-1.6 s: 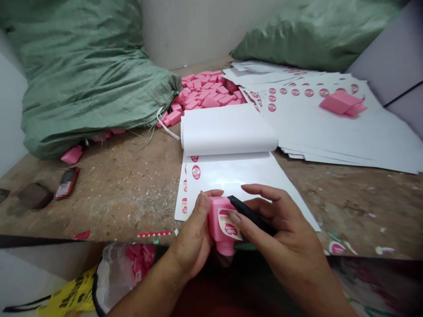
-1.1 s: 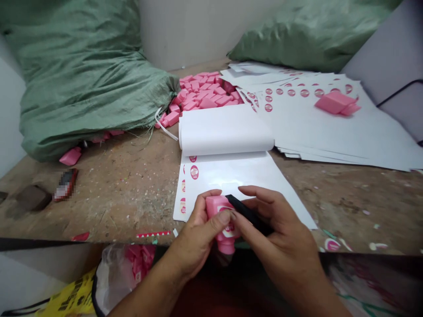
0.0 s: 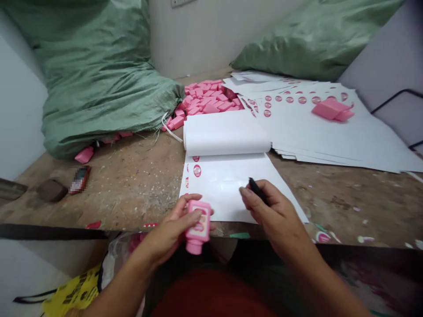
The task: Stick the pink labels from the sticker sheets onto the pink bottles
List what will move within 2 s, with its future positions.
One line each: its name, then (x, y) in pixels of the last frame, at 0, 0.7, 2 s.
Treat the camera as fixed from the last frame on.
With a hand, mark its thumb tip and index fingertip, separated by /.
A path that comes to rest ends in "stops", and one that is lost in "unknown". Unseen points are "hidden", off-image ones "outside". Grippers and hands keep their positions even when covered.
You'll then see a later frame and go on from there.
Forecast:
black craft knife: (258, 190) (237, 220) (221, 110)
folded-over white sticker sheets: (229, 163) (229, 163) (227, 148)
left hand: (199, 214)/(197, 201) (195, 226)/(200, 208) (220, 150)/(226, 135)
right hand: (240, 189)/(244, 199) (233, 216)/(227, 210) (219, 109)/(217, 110)

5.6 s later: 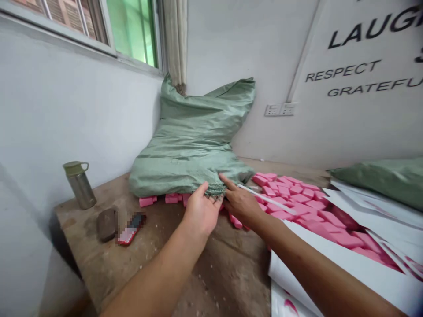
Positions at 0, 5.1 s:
large green woven sack: (193, 141) (229, 178)
left hand: (204, 184)/(209, 179) outside

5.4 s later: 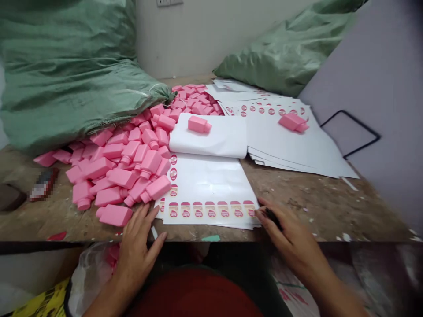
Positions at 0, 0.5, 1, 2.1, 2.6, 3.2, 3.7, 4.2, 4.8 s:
black craft knife: (272, 217) (271, 224) (280, 215) hidden (204, 206) (201, 205) (201, 207) (201, 207) (213, 201)
pink plastic bottle: (157, 188) (157, 188) (158, 186) (142, 236) (171, 189) (173, 190) (172, 190) (173, 190) (179, 200)
pink label sticker: (186, 210) (186, 210) (186, 210) (186, 210) (186, 210) (186, 210) (186, 210) (186, 210) (192, 204)
left hand: (162, 231)/(159, 207) (157, 227)/(154, 206) (162, 208)/(163, 195) (134, 242)/(139, 220) (175, 179)/(171, 176) (174, 181)/(170, 177) (168, 179)/(170, 174) (170, 180)/(171, 174) (180, 189)/(176, 179)

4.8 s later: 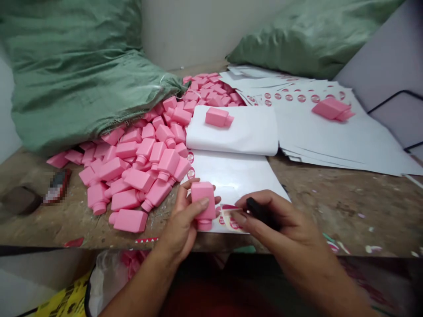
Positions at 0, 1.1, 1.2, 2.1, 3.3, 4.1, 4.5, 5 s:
black craft knife: (261, 213) (247, 212) (247, 211) (235, 210) (234, 201) (245, 212) (244, 211) (249, 255)
pink plastic bottle: (203, 204) (216, 218) (216, 218) (214, 215) hidden hidden hidden hidden
pink plastic bottle: (129, 220) (129, 220) (129, 220) (129, 220) (138, 219) (204, 193) (205, 194) (199, 191)
pink label sticker: (229, 214) (222, 217) (222, 217) (219, 214) hidden hidden hidden hidden
pink label sticker: (223, 217) (223, 217) (223, 217) (223, 217) (223, 217) (223, 217) (223, 217) (221, 240)
left hand: (208, 193)/(199, 180) (197, 193)/(208, 190) (197, 193)/(208, 190) (216, 207)/(205, 189) (126, 239)/(136, 216) (209, 182)/(205, 177) (210, 183)/(206, 179) (202, 180)/(201, 176)
right hand: (234, 211)/(237, 214) (226, 207)/(231, 196) (225, 206)/(229, 196) (225, 207)/(218, 194) (224, 205)/(224, 207) (236, 206)/(236, 209) (236, 204)/(236, 211) (232, 249)/(221, 234)

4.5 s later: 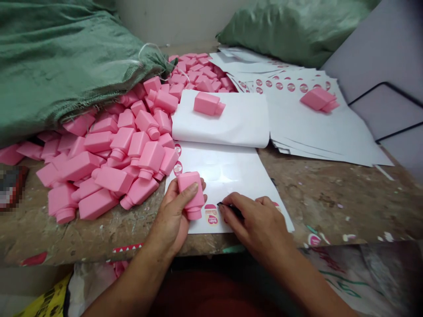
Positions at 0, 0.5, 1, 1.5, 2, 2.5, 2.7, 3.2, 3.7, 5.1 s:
black craft knife: (232, 210) (239, 264) (254, 226) (249, 224) (243, 223) (244, 224) (243, 212) (223, 199) (242, 202) (252, 214)
pink plastic bottle: (191, 194) (185, 194) (216, 247) (217, 248) (217, 250) (219, 265) (220, 280) hidden hidden hidden
pink plastic bottle: (141, 190) (141, 190) (141, 190) (141, 190) (141, 190) (141, 190) (141, 190) (141, 190) (142, 187) (210, 192)
pink label sticker: (211, 215) (208, 247) (222, 233) (220, 232) (217, 229) (212, 234) (212, 240) hidden hidden hidden
left hand: (197, 182)/(192, 176) (188, 179)/(187, 174) (191, 197)/(207, 193) (189, 200)/(205, 193) (217, 219)/(208, 198) (233, 255)/(205, 204) (228, 250)/(208, 210) (117, 245)/(117, 220) (135, 197)/(141, 176) (219, 188)/(209, 177)
right hand: (224, 203)/(224, 209) (221, 258)/(209, 240) (227, 224)/(237, 211) (226, 221)/(231, 210) (224, 218)/(224, 209) (220, 226)/(224, 211) (219, 214)/(220, 216) (220, 204)/(216, 206) (231, 202)/(224, 201) (245, 209)/(239, 210)

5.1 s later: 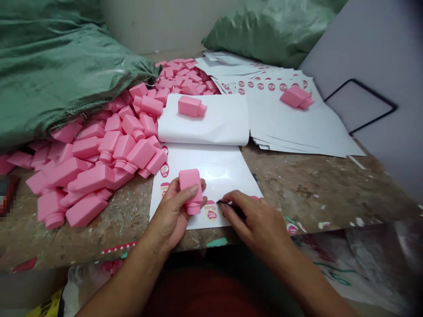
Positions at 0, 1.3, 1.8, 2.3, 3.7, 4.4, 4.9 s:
black craft knife: (233, 208) (230, 206) (231, 207) (232, 206) (228, 229) (257, 225) (245, 209)
pink plastic bottle: (191, 189) (191, 192) (190, 191) (190, 191) (186, 189) (187, 190) (200, 214)
pink label sticker: (211, 210) (211, 210) (211, 210) (211, 210) (210, 210) (222, 223) (217, 216)
left hand: (199, 184)/(192, 176) (198, 187)/(192, 177) (198, 187)/(191, 178) (196, 187)/(190, 178) (189, 182)/(187, 177) (191, 183)/(187, 177) (190, 193)/(193, 183)
right hand: (225, 203)/(222, 205) (222, 200)/(221, 204) (223, 201)/(223, 205) (222, 202)/(221, 204) (218, 227)/(210, 212) (228, 230)/(223, 223) (218, 208)/(222, 207)

